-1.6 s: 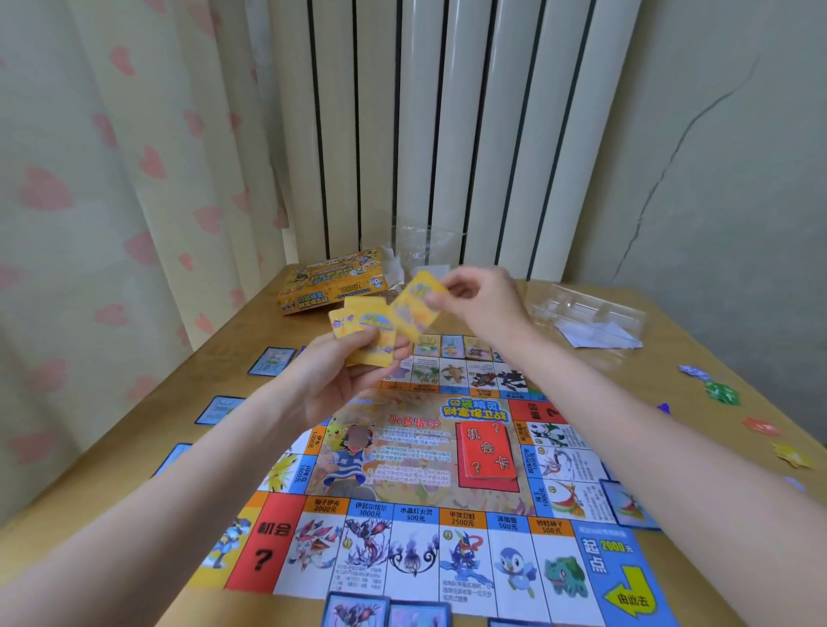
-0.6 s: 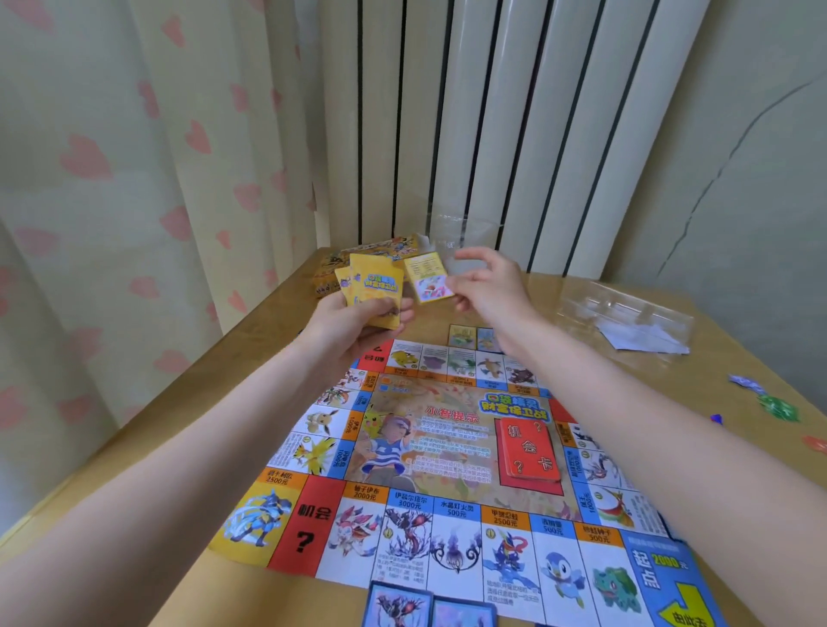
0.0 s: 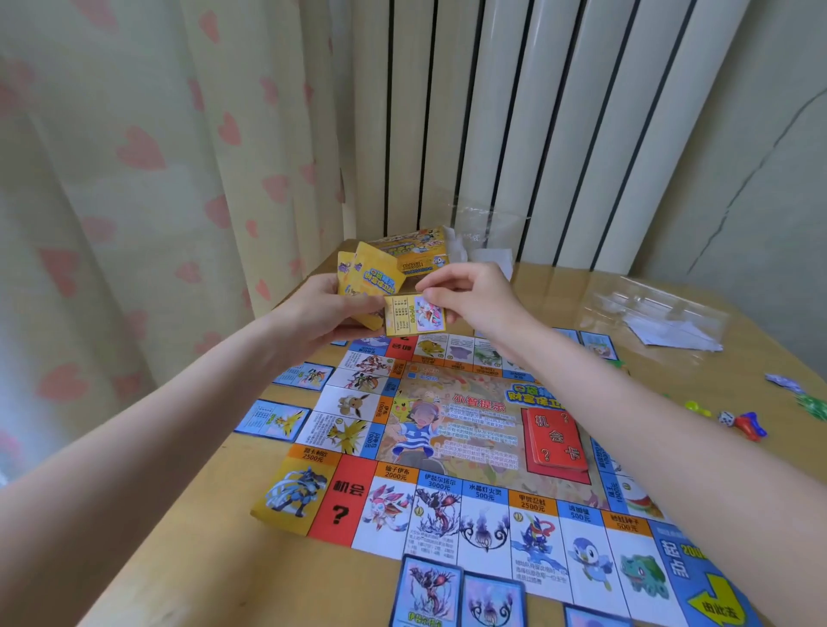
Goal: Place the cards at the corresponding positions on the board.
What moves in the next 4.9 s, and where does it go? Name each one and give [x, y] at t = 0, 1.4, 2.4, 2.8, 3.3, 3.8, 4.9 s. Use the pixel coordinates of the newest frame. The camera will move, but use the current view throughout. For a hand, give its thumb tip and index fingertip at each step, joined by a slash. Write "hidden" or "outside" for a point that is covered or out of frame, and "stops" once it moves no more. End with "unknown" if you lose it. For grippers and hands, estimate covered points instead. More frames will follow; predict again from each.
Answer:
stack of yellow cards: [367, 278] [253, 276] [284, 304] [338, 288] [290, 325] [276, 300] [347, 406]
yellow Sylveon card: [415, 314] [332, 318] [309, 350] [319, 354] [322, 354] [363, 327] [367, 574]
left hand: [383, 303]/[385, 298] [274, 295]/[275, 287] [301, 317]/[300, 311] [353, 302]/[356, 299] [308, 342]/[296, 334] [301, 313]/[297, 307] [381, 431]/[391, 429]
right hand: [427, 294]/[416, 292] [352, 324]/[353, 318] [331, 340]/[334, 338] [366, 288]/[375, 300] [320, 356]/[340, 348] [377, 331]/[375, 321] [383, 393]/[400, 410]

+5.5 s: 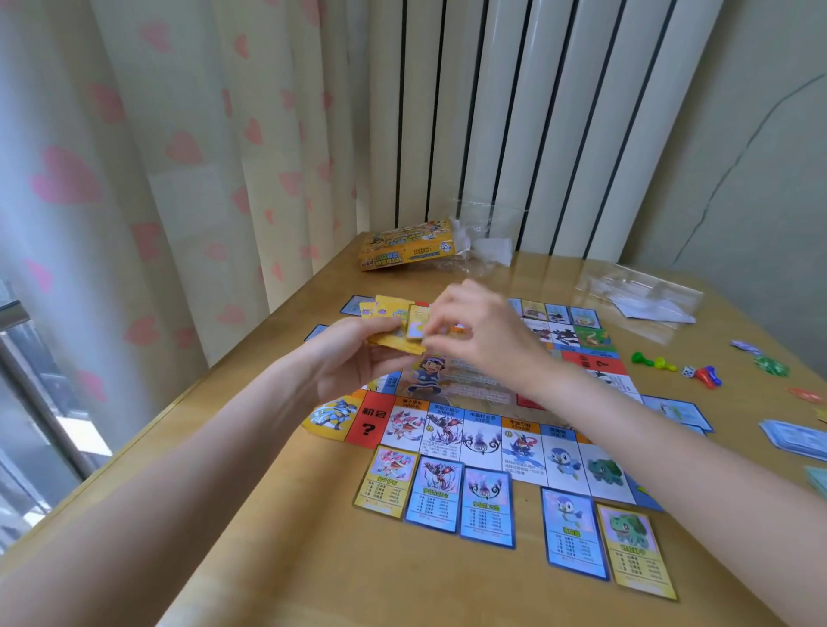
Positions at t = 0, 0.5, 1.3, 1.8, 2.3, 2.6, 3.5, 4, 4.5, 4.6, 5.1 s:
stack of yellow cards: [390, 321] [389, 315] [385, 267] [395, 277] [397, 279] [402, 285] [398, 259] [359, 304] [306, 291] [260, 277] [257, 324]
yellow Pikachu card: [419, 323] [420, 340] [448, 297] [441, 296] stops
yellow Lucario card: hidden hidden hidden hidden hidden [434, 289] [468, 266] [404, 332] [366, 299] [341, 331] [292, 405]
left hand: [402, 333]/[416, 342] [406, 343]/[414, 331] [395, 283]/[392, 274] [408, 290]/[402, 282] [407, 274]/[414, 281] [420, 297]/[421, 291] [411, 278]/[409, 267] [375, 321]/[381, 315] [311, 309]/[316, 300] [282, 298]/[285, 289] [277, 336]/[276, 328]
right hand: [424, 336]/[429, 334] [431, 325]/[428, 306] [452, 291]/[456, 291] [442, 267]/[447, 269] [439, 263]/[446, 268] [461, 294]/[453, 292] [475, 261]/[468, 250] [401, 316]/[394, 294] [375, 312]/[379, 308] [353, 326]/[359, 321] [288, 382]/[299, 367]

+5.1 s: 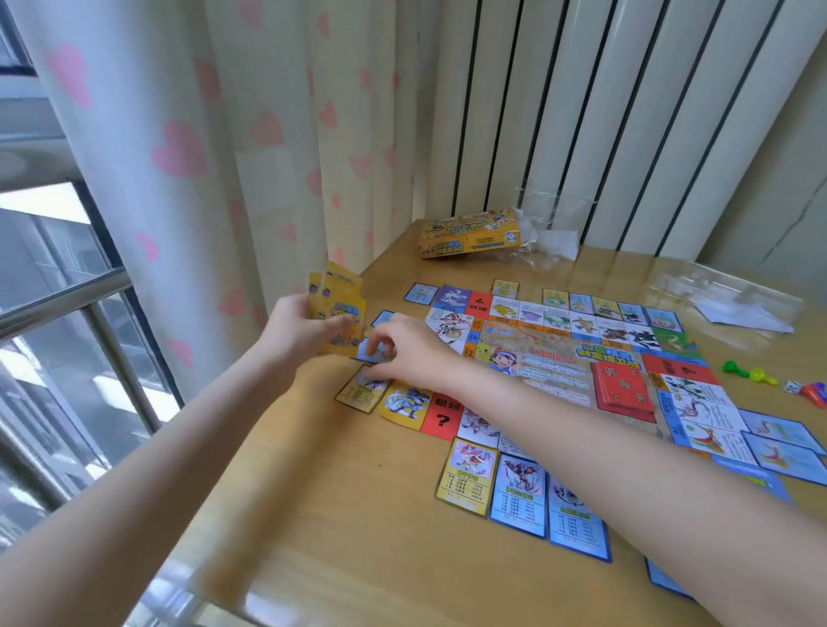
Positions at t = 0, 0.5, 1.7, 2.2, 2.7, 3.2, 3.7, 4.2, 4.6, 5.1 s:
stack of yellow cards: [336, 306] [405, 310] [455, 254] [484, 264] [641, 272] [668, 317] [675, 326] [675, 324] [683, 337] [718, 357]
yellow card with green-black creature: hidden [476, 279] [496, 269] [556, 282] [698, 272] [788, 389] [750, 397] [765, 403] stops
left hand: [354, 319]/[354, 311] [413, 294]/[427, 314] [478, 273]/[469, 267] [515, 278]/[513, 278] [673, 287]/[670, 283] [698, 334]/[697, 338] [701, 342]/[700, 345] [703, 343]/[700, 344] [716, 360]/[711, 361] [741, 359]/[757, 372]
right hand: [361, 366]/[370, 352] [490, 275]/[496, 278] [509, 272]/[510, 256] [558, 267]/[553, 259] [704, 281]/[706, 273] [782, 384]/[765, 372] [738, 397]/[732, 382] [759, 395]/[762, 381] [785, 471]/[804, 447] [732, 363]/[747, 366]

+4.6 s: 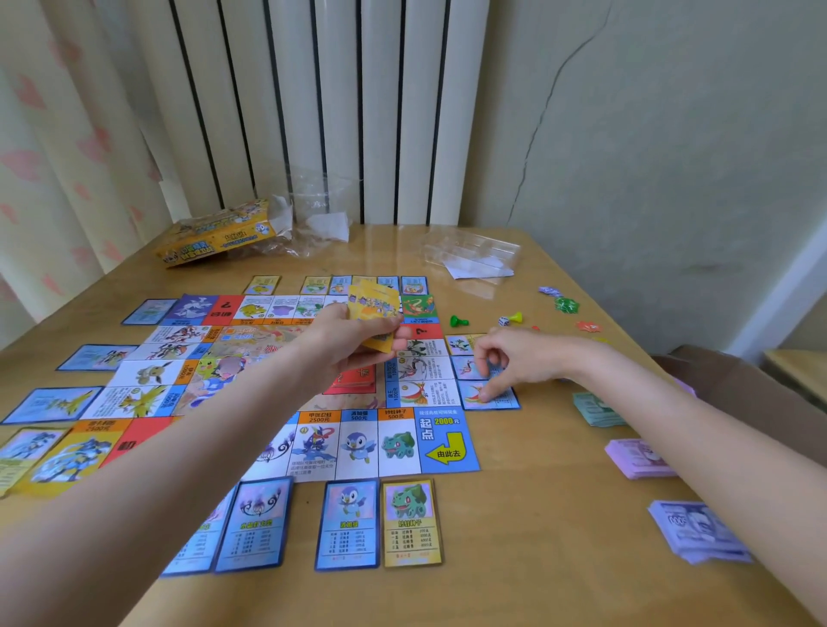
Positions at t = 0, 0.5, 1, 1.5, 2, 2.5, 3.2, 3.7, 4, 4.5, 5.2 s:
stack of yellow cards: [373, 308] [386, 323] [303, 292] [289, 296] [255, 425] [244, 455] [270, 456] [264, 434] [254, 456] [255, 403] [238, 333]
yellow Greninja card: hidden [398, 307] [338, 309] [323, 327] [305, 479] [303, 520] [302, 527] [302, 527] [311, 520] [326, 506] [326, 506]
yellow Ditto card: hidden hidden hidden hidden hidden hidden hidden hidden hidden [274, 395] [274, 362]
blue Piplup card: [349, 524] [349, 524] [349, 524] [349, 524] [349, 524] [349, 524] [363, 521] [370, 520] stops
left hand: [401, 323]/[402, 325] [402, 321]/[418, 329] [328, 313]/[342, 311] [315, 332]/[327, 318] [255, 467]/[273, 472] [232, 498]/[259, 498] [259, 490]/[284, 493] [251, 469]/[277, 470] [242, 489]/[268, 493] [278, 406]/[291, 429] [270, 354]/[276, 359]
right hand: [474, 403]/[483, 378] [401, 325]/[413, 325] [350, 338]/[342, 325] [338, 305]/[342, 296] [322, 455]/[327, 448] [310, 495]/[321, 484] [353, 548]/[365, 494] [301, 508]/[319, 464] [291, 555]/[319, 489] [296, 389]/[304, 392] [307, 372]/[315, 377]

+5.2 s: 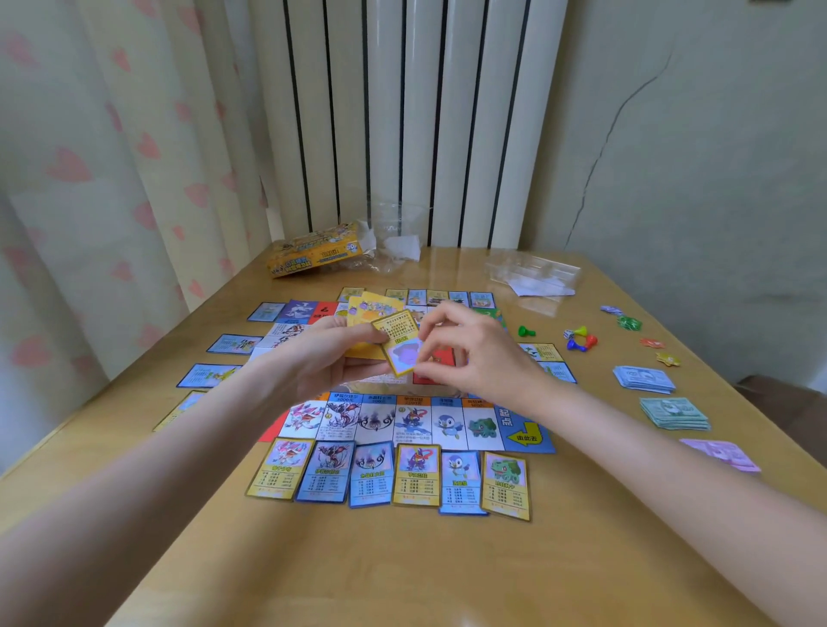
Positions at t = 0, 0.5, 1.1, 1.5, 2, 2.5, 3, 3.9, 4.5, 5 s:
stack of yellow cards: [367, 321] [383, 334] [329, 269] [330, 279] [332, 288] [350, 296] [347, 322] [256, 290] [236, 306] hidden
yellow Ditto card: [401, 341] [413, 355] [377, 284] [370, 294] stops
yellow card with red-white creature: hidden hidden hidden hidden [368, 268] [390, 306] [387, 327] [292, 302] [247, 321] hidden
left hand: [388, 339]/[394, 343] [400, 352]/[402, 352] [340, 278]/[347, 280] [341, 287]/[349, 288] [338, 278]/[357, 295] [372, 315]/[378, 312] [375, 342]/[376, 340] [274, 309]/[270, 312] [236, 315]/[227, 325] [263, 311]/[268, 316]
right hand: [419, 353]/[425, 358] [422, 369]/[419, 347] [375, 291]/[382, 279] [368, 297]/[379, 293] [377, 262]/[372, 255] [396, 329]/[381, 309] [395, 355]/[376, 318] [299, 301]/[300, 285] [253, 313]/[263, 313] [256, 283]/[255, 293]

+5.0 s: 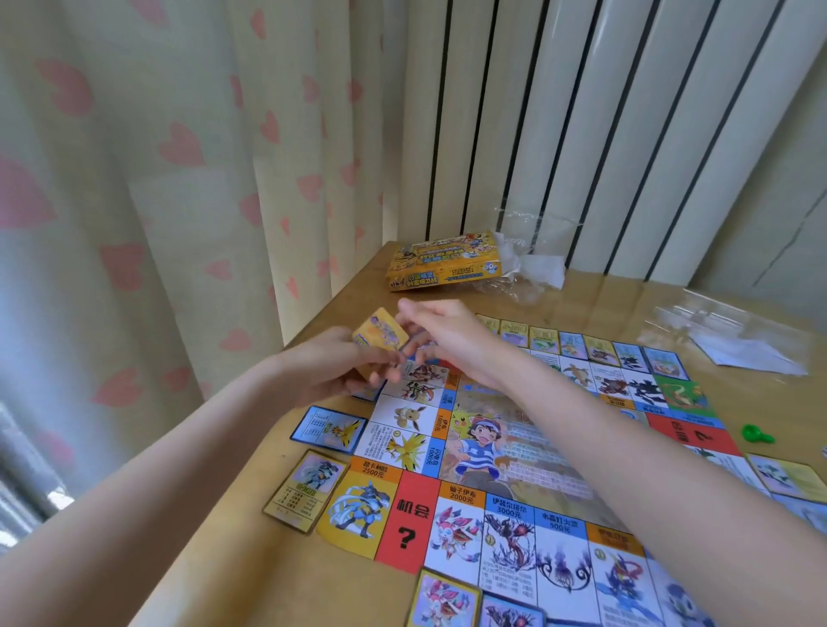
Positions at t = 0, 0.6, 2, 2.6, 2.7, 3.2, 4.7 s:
yellow Eevee card: [380, 334] [457, 363] [397, 364] [399, 365] [374, 383] [340, 406] hidden
left hand: [400, 355]/[405, 362] [440, 364]/[446, 348] [341, 419]/[361, 374] [341, 411]/[362, 357] [331, 415]/[353, 353] [335, 416]/[343, 371] [446, 393]/[463, 387]
right hand: [397, 318]/[393, 329] [485, 334]/[471, 333] [407, 366]/[411, 351] [409, 371]/[411, 357] [390, 382]/[391, 369] [347, 401]/[359, 390] [481, 387]/[466, 397]

